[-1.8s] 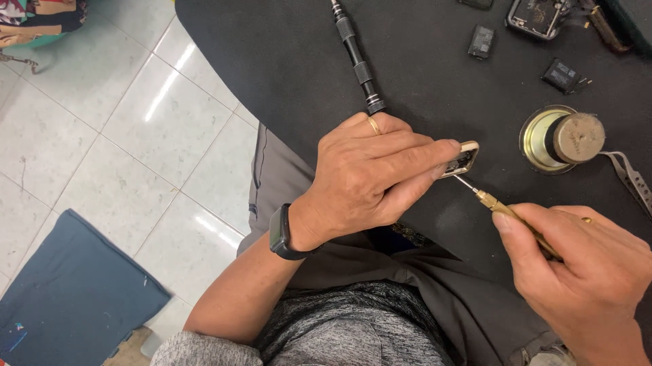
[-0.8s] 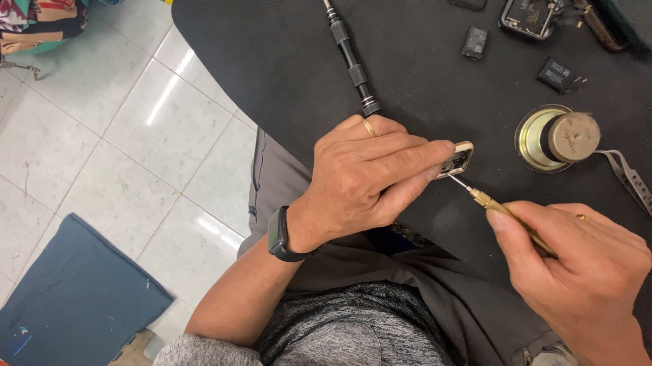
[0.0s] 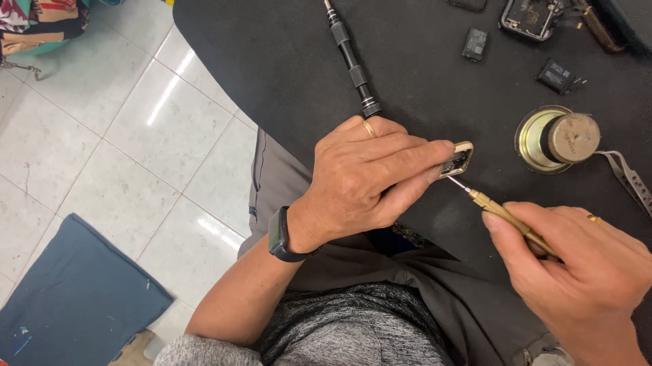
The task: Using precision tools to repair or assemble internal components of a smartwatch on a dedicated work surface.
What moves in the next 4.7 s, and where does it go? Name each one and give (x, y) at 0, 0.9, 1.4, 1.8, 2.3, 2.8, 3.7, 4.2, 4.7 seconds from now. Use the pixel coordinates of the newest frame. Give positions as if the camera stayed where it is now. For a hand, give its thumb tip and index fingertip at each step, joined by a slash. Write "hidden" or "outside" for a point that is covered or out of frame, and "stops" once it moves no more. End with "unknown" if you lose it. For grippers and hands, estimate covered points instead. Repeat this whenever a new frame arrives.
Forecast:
right hand: (505, 192)/(510, 220) (502, 195)/(512, 216) (504, 197)/(512, 218) (504, 196)/(512, 217) (505, 199)/(511, 218) (508, 209)/(510, 216) (507, 208)/(508, 216) (502, 209)/(515, 212) (501, 213)/(513, 213)

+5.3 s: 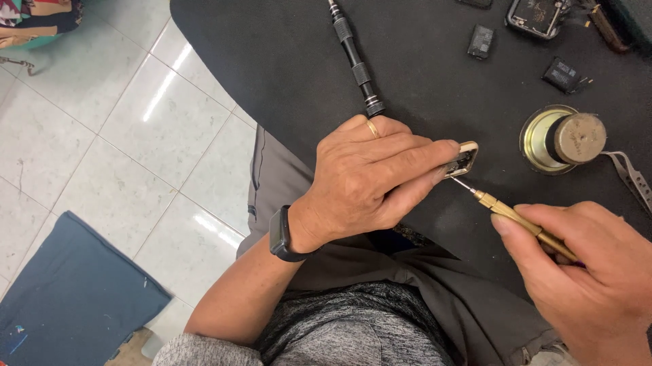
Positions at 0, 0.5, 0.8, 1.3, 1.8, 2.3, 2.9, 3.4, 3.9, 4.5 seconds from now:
right hand: (506, 212)/(517, 213) (508, 210)/(514, 214) (511, 215)/(521, 217) (503, 212)/(521, 207) (508, 209)/(517, 208) (507, 195)/(507, 203) (503, 192)/(504, 206) (506, 191)/(507, 204) (500, 194)/(503, 199) (505, 188)/(507, 201)

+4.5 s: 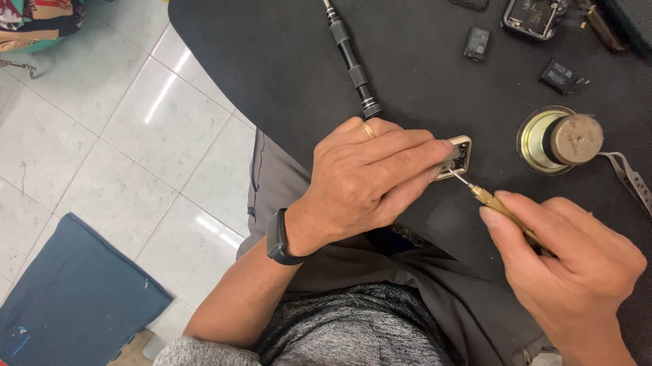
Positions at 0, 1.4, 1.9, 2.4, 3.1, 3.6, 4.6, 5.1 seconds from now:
right hand: (502, 189)/(503, 203) (514, 200)/(512, 222) (515, 202)/(509, 216) (512, 201)/(507, 219) (502, 200)/(506, 214) (501, 193)/(511, 218) (501, 193)/(510, 220) (495, 195)/(507, 217)

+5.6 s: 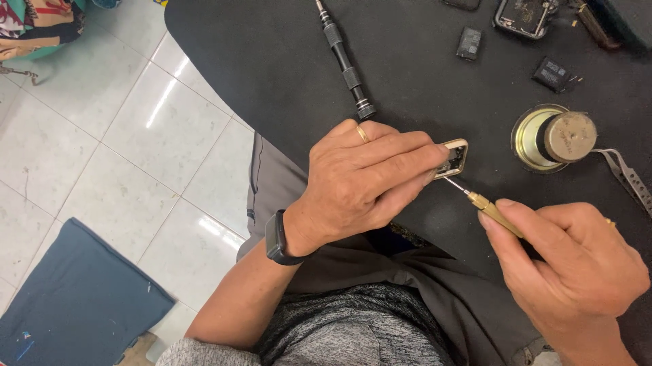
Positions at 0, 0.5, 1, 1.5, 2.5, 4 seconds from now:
right hand: (497, 192)/(504, 204) (495, 191)/(503, 202) (499, 194)/(501, 203) (506, 191)/(502, 204) (504, 195)/(498, 193) (494, 186)/(485, 192)

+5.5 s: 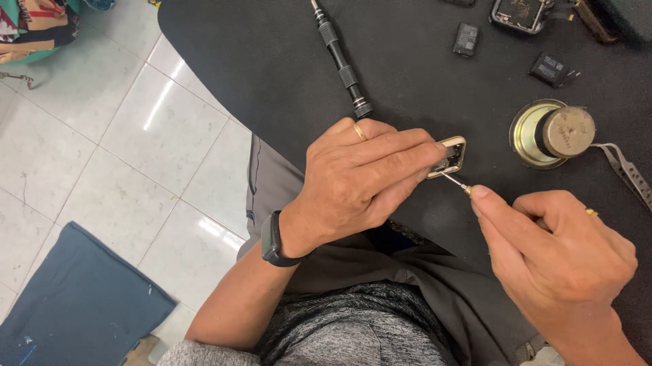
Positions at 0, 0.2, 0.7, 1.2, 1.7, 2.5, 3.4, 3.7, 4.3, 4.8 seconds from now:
right hand: (493, 181)/(478, 191) (495, 180)/(479, 191) (494, 184)/(479, 191) (502, 181)/(474, 192) (508, 185)/(474, 193) (509, 187)/(471, 195) (489, 192)/(487, 193) (495, 188)/(488, 192) (495, 187)/(493, 195) (490, 187)/(493, 196)

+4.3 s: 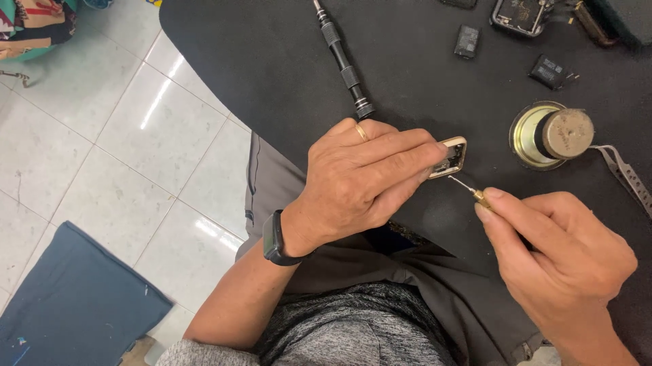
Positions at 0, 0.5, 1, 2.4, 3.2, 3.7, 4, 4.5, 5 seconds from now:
right hand: (493, 188)/(491, 195) (487, 187)/(491, 196) (488, 189)/(491, 193) (497, 190)/(490, 199) (506, 185)/(506, 191) (490, 184)/(497, 191) (484, 183)/(492, 191) (482, 186)/(490, 193) (492, 185)/(497, 199)

